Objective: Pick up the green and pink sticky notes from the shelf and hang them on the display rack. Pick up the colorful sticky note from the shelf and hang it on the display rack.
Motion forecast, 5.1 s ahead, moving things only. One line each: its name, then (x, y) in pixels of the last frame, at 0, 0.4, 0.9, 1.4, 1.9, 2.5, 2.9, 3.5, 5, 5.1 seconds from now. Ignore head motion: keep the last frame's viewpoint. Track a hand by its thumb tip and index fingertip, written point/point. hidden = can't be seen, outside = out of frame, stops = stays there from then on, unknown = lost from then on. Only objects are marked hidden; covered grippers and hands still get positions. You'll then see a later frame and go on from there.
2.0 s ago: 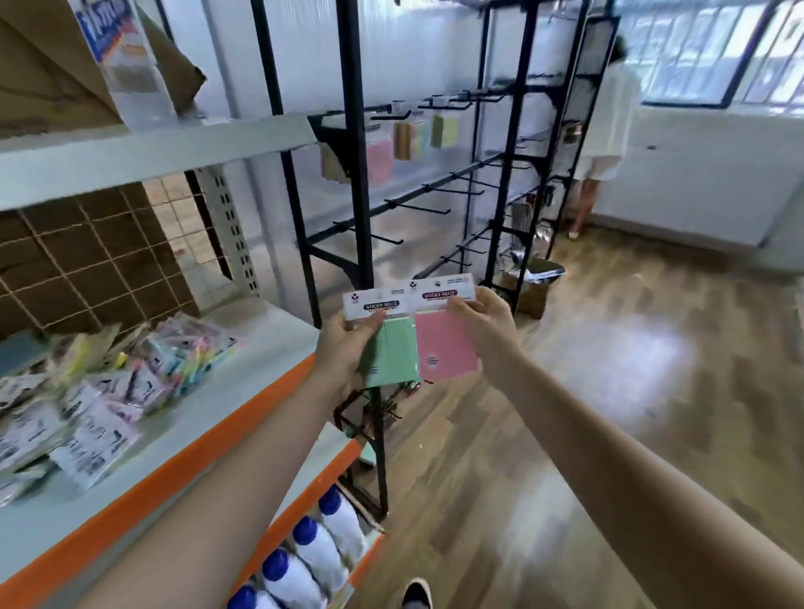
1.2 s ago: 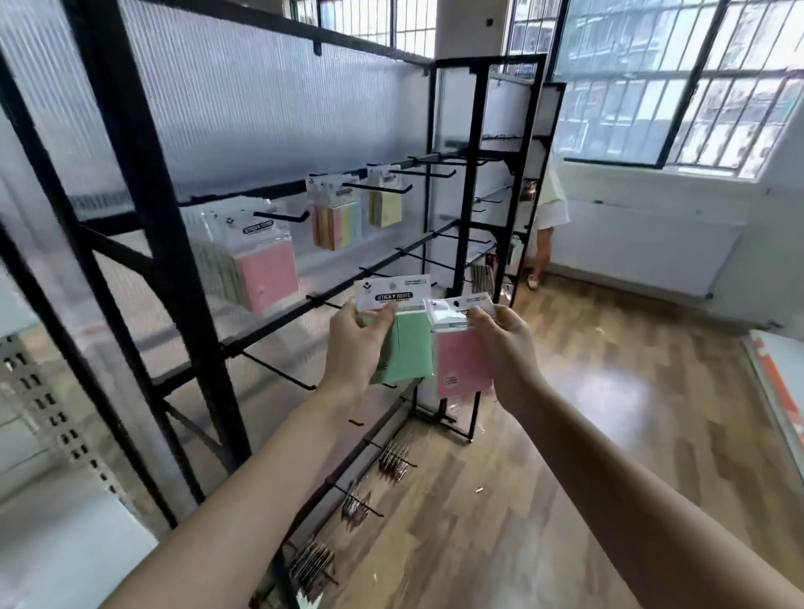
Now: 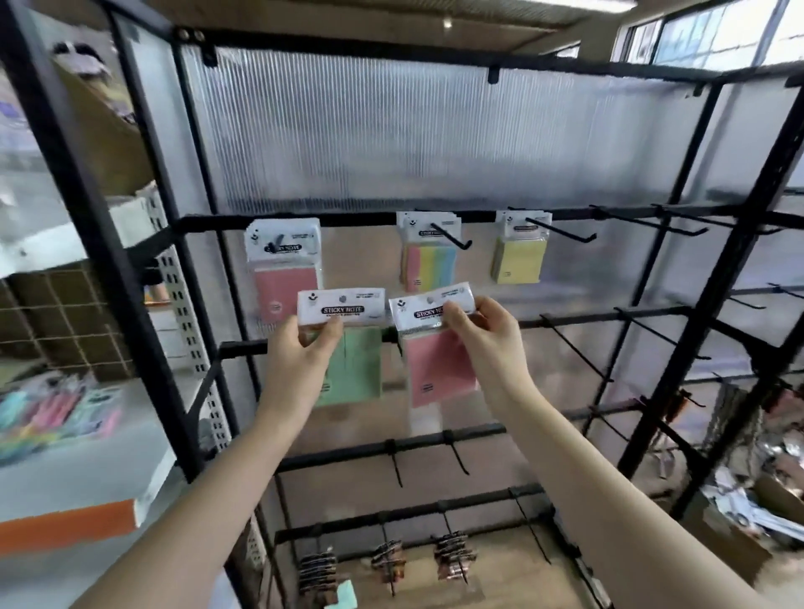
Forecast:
pink sticky note pack: (437, 352) (309, 314) (290, 297) (288, 284) stops
green sticky note pack: (345, 349) (199, 336) (220, 325) (259, 315) (335, 344) (586, 346) (697, 302) (695, 261) (587, 244) (586, 243)
left hand: (343, 312)/(335, 324) (191, 296)/(187, 295) (209, 288)/(211, 291) (238, 281)/(242, 284) (321, 312)/(321, 316) (576, 309)/(582, 323) (696, 263)/(703, 280) (702, 223)/(720, 243) (576, 243)/(563, 251) (564, 257)/(555, 264)
right hand: (446, 302)/(445, 312) (313, 265)/(317, 276) (290, 247)/(294, 263) (309, 260)/(331, 253) (368, 289)/(366, 302) (596, 307)/(598, 317) (720, 265)/(711, 279) (708, 226)/(700, 248) (612, 245)/(611, 246) (606, 258)/(603, 262)

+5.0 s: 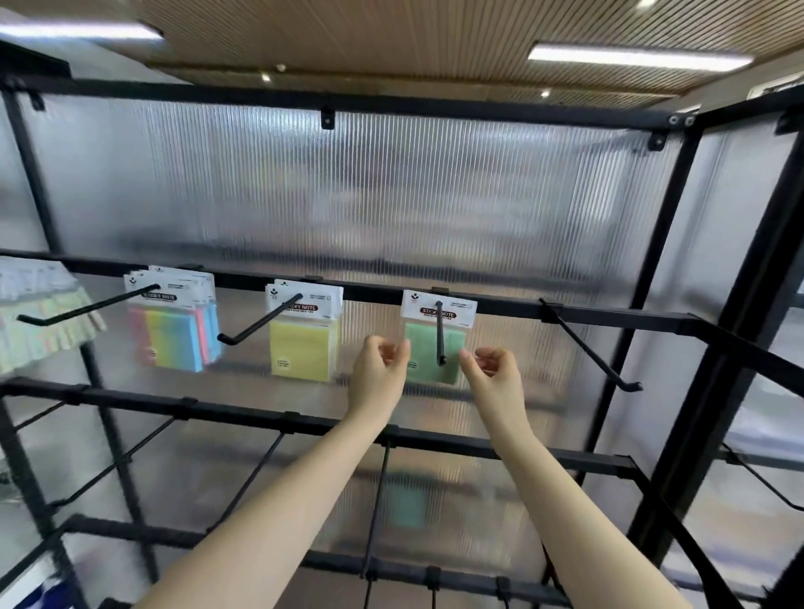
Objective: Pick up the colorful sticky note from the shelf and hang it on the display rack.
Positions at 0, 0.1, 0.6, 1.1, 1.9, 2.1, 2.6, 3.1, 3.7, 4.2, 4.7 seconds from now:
left hand: (406, 337)/(396, 345) (399, 353)/(391, 361) (326, 433)/(327, 424) outside/(2, 501) outside outside outside outside outside outside outside
right hand: (461, 349)/(474, 350) (462, 367)/(469, 370) (376, 425)/(377, 432) (62, 480)/(74, 495) outside outside outside outside outside outside outside

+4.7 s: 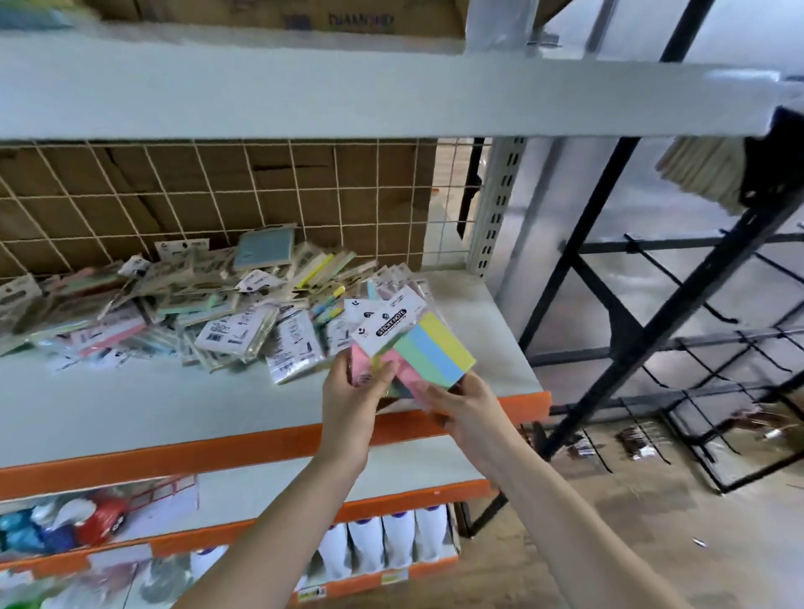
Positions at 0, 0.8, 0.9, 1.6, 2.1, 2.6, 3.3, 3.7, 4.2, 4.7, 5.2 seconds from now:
pink-yellow-green-blue striped sticky note pack: (364, 352) outside outside outside outside outside outside outside outside outside outside
pink-green-blue-yellow striped sticky note pack: (421, 345) outside outside outside outside outside outside outside outside outside hidden
left hand: (396, 362)/(382, 346) outside/(798, 440) outside outside outside outside outside outside outside outside outside
right hand: (411, 384)/(409, 364) outside outside outside outside outside outside outside outside outside outside

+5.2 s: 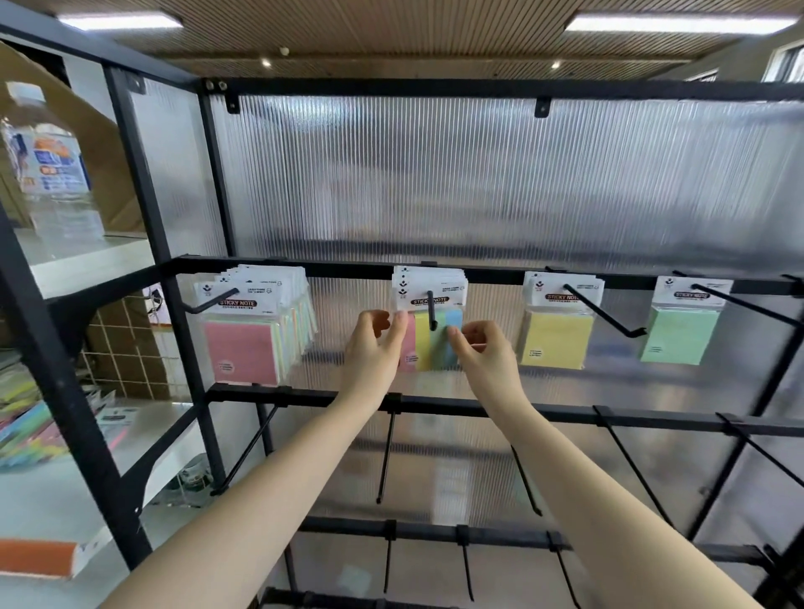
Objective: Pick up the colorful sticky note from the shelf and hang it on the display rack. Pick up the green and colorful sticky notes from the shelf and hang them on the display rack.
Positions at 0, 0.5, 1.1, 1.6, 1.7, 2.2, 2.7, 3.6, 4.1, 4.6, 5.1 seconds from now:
green sticky note pack: hidden hidden hidden hidden hidden (42, 438) (42, 438) (56, 455) (66, 453) (105, 510) (213, 556)
left hand: (404, 311)/(393, 320) (376, 407)/(371, 401) (78, 570)/(86, 565) outside outside outside outside outside outside outside outside
right hand: (451, 325)/(460, 331) (428, 405)/(431, 408) (113, 543)/(143, 537) outside outside outside outside outside outside outside outside

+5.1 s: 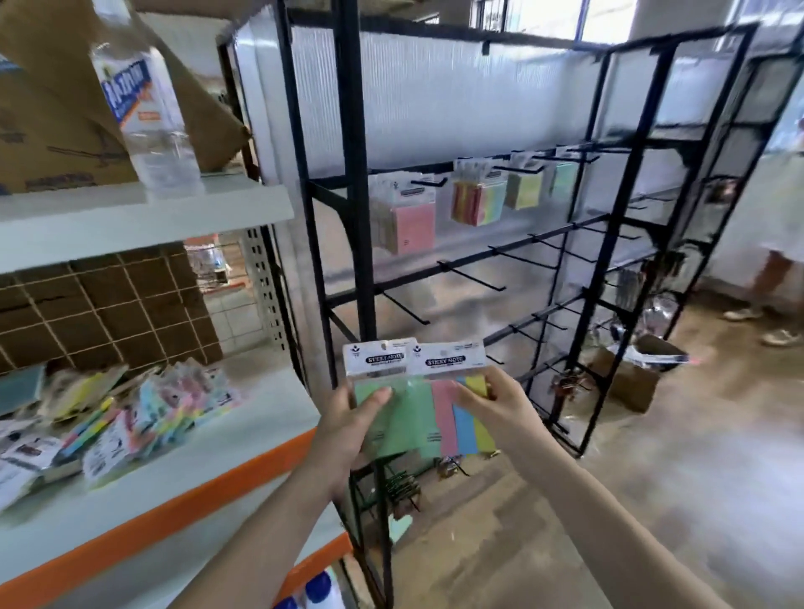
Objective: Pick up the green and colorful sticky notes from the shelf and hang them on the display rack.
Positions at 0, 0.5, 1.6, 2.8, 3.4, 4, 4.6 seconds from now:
green sticky note pack: (388, 402) (463, 317) (487, 218) (478, 223) (469, 236) (603, 223) (646, 168)
green-pink-blue-yellow striped sticky note pack: (454, 402) (571, 307) (542, 202) (527, 198) (490, 199) stops
left hand: (386, 385)/(381, 379) (494, 276)/(475, 282) (518, 179)/(513, 179) (521, 185)/(506, 196) (493, 211)/(487, 210) (618, 201)/(610, 205) (643, 142)/(633, 161)
right hand: (441, 382)/(442, 372) (570, 286)/(564, 291) (547, 166)/(539, 194) (533, 167)/(516, 189) (511, 193)/(512, 200) (612, 193)/(607, 204) (651, 143)/(651, 158)

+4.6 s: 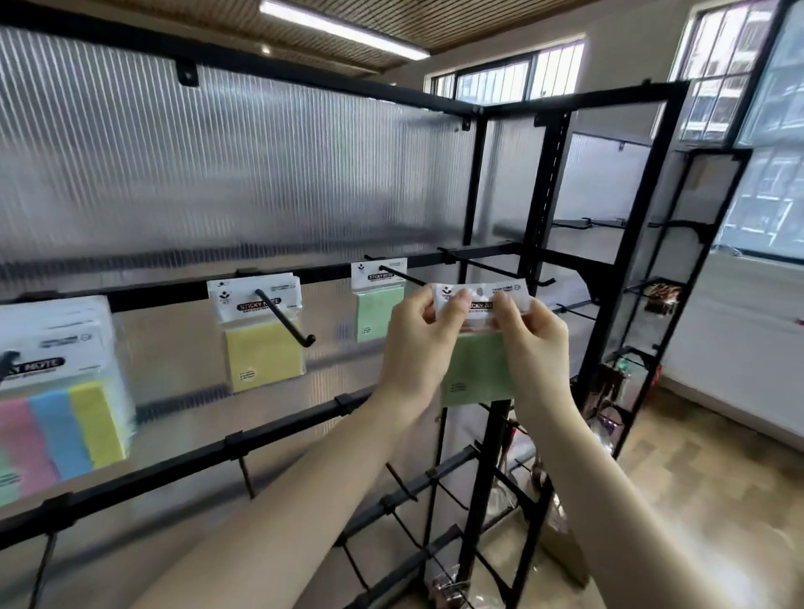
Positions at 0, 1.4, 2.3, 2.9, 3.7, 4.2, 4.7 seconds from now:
green sticky note pack: (479, 347) (402, 306) (398, 308) hidden hidden hidden hidden
left hand: (469, 289)/(452, 327) (368, 298)/(350, 316) (153, 550)/(154, 530) unknown
right hand: (495, 289)/(493, 322) (402, 300)/(407, 302) (190, 492)/(194, 506) unknown

